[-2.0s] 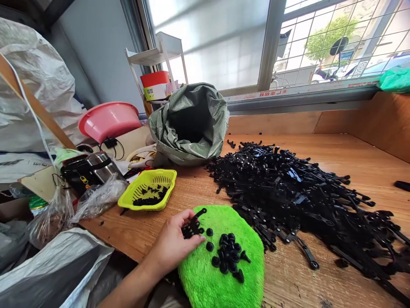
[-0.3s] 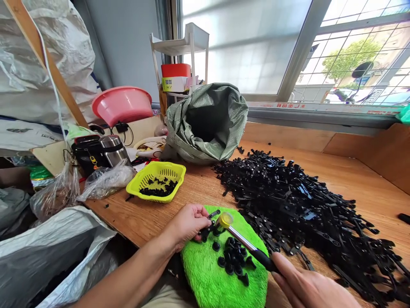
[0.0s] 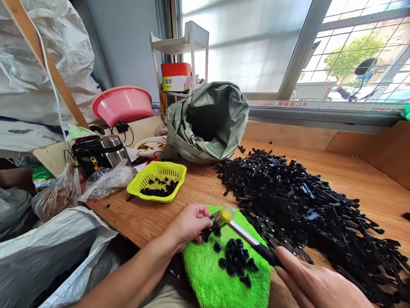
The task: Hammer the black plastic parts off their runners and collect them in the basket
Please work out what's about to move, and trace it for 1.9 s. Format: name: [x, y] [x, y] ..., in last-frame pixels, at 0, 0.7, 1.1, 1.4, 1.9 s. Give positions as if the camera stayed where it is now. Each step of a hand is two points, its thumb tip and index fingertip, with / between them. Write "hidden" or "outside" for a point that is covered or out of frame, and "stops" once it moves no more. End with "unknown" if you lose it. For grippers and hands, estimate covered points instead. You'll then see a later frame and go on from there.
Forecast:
small mallet with yellow head and black grip: hidden [261, 232] [268, 240] [269, 242] [259, 241]

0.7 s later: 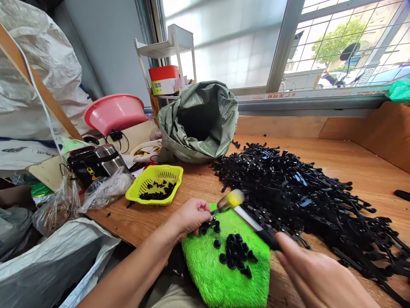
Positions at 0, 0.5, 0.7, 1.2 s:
small mallet with yellow head and black grip: [255, 225] [263, 232] [265, 234] [253, 234]
right hand: [281, 259]/[268, 256] [290, 263]/[280, 247] [287, 267]/[276, 248] [287, 258]/[272, 256]

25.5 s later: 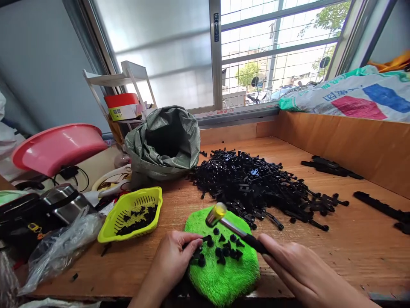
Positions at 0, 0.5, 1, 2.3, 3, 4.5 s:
small mallet with yellow head and black grip: [244, 235] [258, 226] [256, 229] [280, 231] [279, 231] hidden
handful of black plastic strips: [199, 252] [196, 249] [198, 251] [206, 209] [207, 215] [204, 211]
left hand: [201, 241]/[205, 240] [201, 238]/[203, 241] [201, 240]/[205, 241] [209, 212]/[202, 210] [211, 215]/[202, 212] [213, 213]/[201, 212]
right hand: [273, 256]/[257, 248] [284, 246]/[265, 228] [278, 252]/[264, 249] [295, 247]/[278, 252] [293, 249]/[277, 246] unknown

